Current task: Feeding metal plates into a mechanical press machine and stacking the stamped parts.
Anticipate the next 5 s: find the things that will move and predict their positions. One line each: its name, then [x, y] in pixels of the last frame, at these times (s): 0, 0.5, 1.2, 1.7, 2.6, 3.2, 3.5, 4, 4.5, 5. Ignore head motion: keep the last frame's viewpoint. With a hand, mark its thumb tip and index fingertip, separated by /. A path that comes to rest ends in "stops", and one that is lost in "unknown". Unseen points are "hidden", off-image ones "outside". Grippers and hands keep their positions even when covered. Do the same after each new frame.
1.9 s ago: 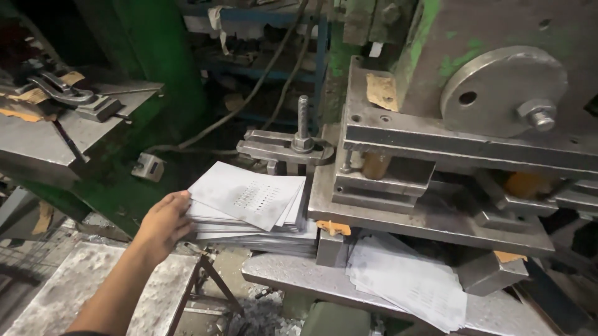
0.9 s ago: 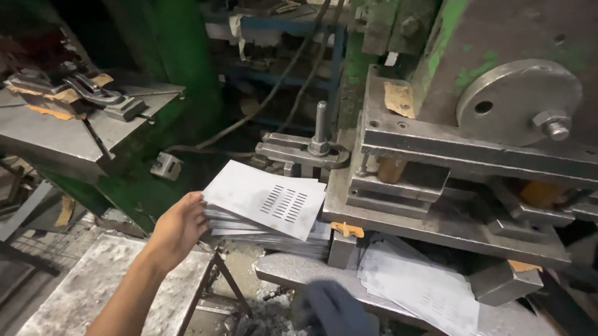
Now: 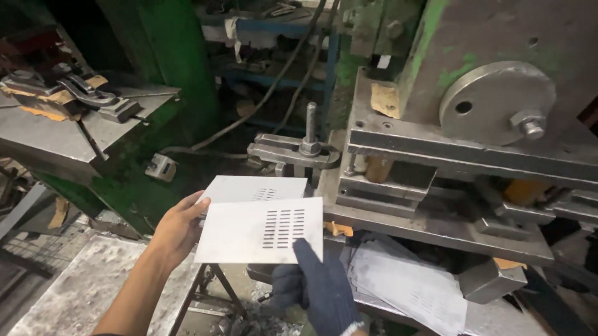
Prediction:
slotted metal plate: [262, 231] [424, 256] [472, 208] hidden hidden [416, 309] [406, 291] stops
slotted metal plate: [254, 189] [254, 189] [254, 189] [254, 189] [247, 199] [246, 212] [236, 236] [263, 242] [425, 223] [446, 209]
left hand: [204, 195]/[214, 191] [212, 195]/[214, 190] [215, 198]/[218, 198] [224, 198]/[221, 196] [201, 196]/[208, 199] [183, 195]/[202, 190] [188, 196]/[211, 194] [180, 190]/[206, 190] [207, 202]/[214, 196] [203, 203]/[210, 201]
right hand: [305, 241]/[288, 255] [469, 309]/[447, 311] [457, 239]/[437, 232] [435, 207]/[434, 221] [442, 204]/[430, 207] [437, 321]/[431, 305] [387, 318]/[370, 326] [300, 285]/[290, 281] [487, 236]/[469, 238] [420, 216]/[413, 228]

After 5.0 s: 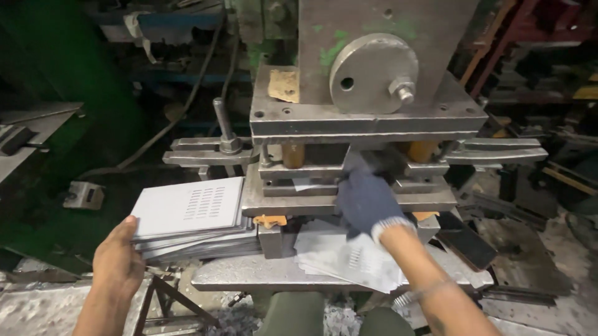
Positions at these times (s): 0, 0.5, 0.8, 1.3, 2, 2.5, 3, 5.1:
slotted metal plate: [187, 207] [187, 207] [187, 207] [187, 207] [187, 207] [183, 208] [184, 209] [337, 232]
left hand: [131, 219]/[140, 214] [130, 218]/[136, 214] [130, 219]/[136, 215] [129, 218]/[135, 214] [136, 217]/[142, 213] [122, 224]/[132, 229] [124, 230]/[132, 225] [264, 249]/[277, 250]
right hand: [344, 182]/[341, 195] [362, 170]/[357, 174] [378, 183]/[365, 186] [351, 171]/[354, 182] [351, 177]/[347, 195] [352, 180]/[351, 195] [352, 187]/[357, 190] [340, 278]/[329, 280]

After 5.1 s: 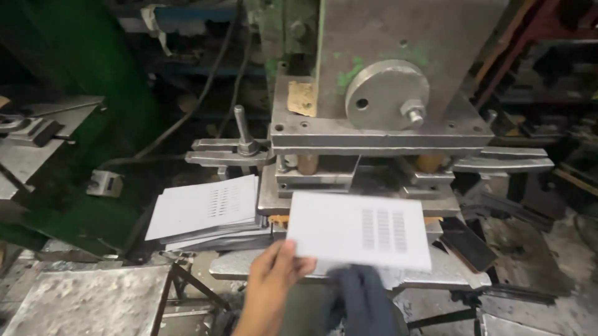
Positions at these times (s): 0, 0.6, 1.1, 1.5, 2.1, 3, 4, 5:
slotted metal plate: [359, 231] hidden hidden hidden [367, 258] [362, 255] [362, 255] hidden
slotted metal plate: [194, 207] [194, 207] [194, 207] [212, 206] [185, 208] hidden hidden [366, 252]
slotted metal plate: hidden hidden hidden hidden [246, 201] [246, 201] [207, 204] [233, 215]
left hand: [283, 243]/[296, 243] [213, 235]/[225, 232] [159, 220]/[163, 222] [164, 220]/[163, 223] [124, 227]/[131, 228] [293, 210]/[306, 212] [152, 223]/[156, 224] [155, 239]/[168, 239]
right hand: [358, 274]/[346, 275] [373, 181]/[375, 187] [370, 183]/[369, 197] [375, 173]/[364, 181] [387, 278]/[378, 277] [371, 183]/[372, 187] [373, 185]/[374, 193] [380, 269]/[368, 277]

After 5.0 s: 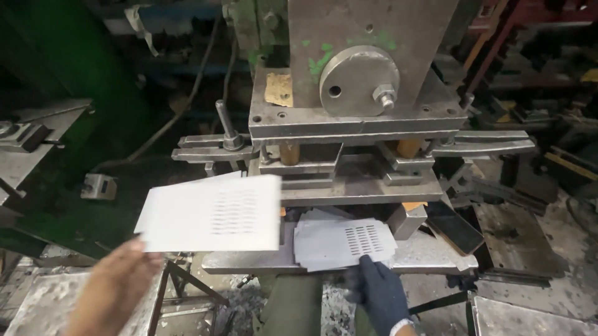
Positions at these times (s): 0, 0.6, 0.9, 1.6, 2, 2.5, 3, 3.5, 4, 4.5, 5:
slotted metal plate: [211, 215] [383, 173] [363, 188] hidden hidden hidden hidden [353, 227] [347, 250] stops
slotted metal plate: hidden [192, 205] [192, 205] [192, 205] [192, 205] [192, 205] [186, 208] [154, 213] [293, 220] hidden hidden
left hand: [138, 244]/[153, 243] [278, 207]/[290, 204] [224, 253]/[235, 249] [143, 214]/[140, 222] [157, 214]/[150, 220] [141, 221]/[146, 219] [130, 229]/[138, 228] [95, 240]/[101, 239] [214, 240]/[227, 239] [275, 214]/[291, 210] [133, 215]/[126, 212]
right hand: [365, 259]/[355, 268] [345, 182]/[333, 190] [368, 193]/[350, 204] [344, 174]/[342, 191] [352, 175]/[358, 183] [353, 178]/[357, 186] [352, 171]/[347, 172] [360, 256]/[359, 252] [346, 264]/[339, 280] [353, 172]/[352, 182] [357, 174]/[357, 185]

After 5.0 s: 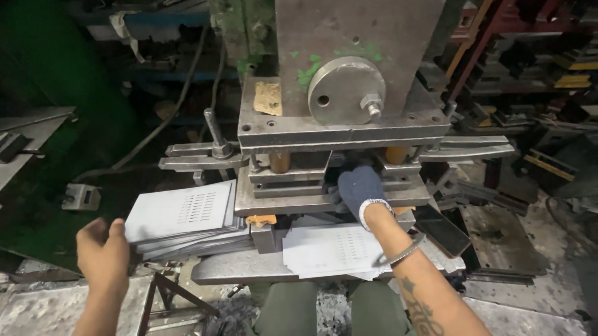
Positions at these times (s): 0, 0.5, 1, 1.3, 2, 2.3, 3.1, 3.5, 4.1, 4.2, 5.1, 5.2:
slotted metal plate: hidden hidden hidden [341, 212] [297, 255] stops
slotted metal plate: [179, 212] [165, 218] [161, 220] [132, 231] [340, 232] [329, 314] hidden hidden [356, 283] [357, 284] [325, 282] [311, 255]
left hand: [118, 223]/[111, 220] [109, 237]/[118, 250] [103, 248]/[107, 249] [66, 266]/[76, 265] [153, 209]/[135, 215] [145, 219]/[152, 231] [149, 212]/[157, 224] [148, 212]/[157, 223] [140, 210]/[146, 222] [134, 212]/[144, 223] [271, 270]/[279, 273] [264, 262]/[273, 264]
right hand: [345, 179]/[346, 190] [345, 182]/[345, 191] [344, 177]/[336, 174] [352, 236]/[345, 238] [348, 247]/[335, 245] [347, 273]/[347, 265] unknown

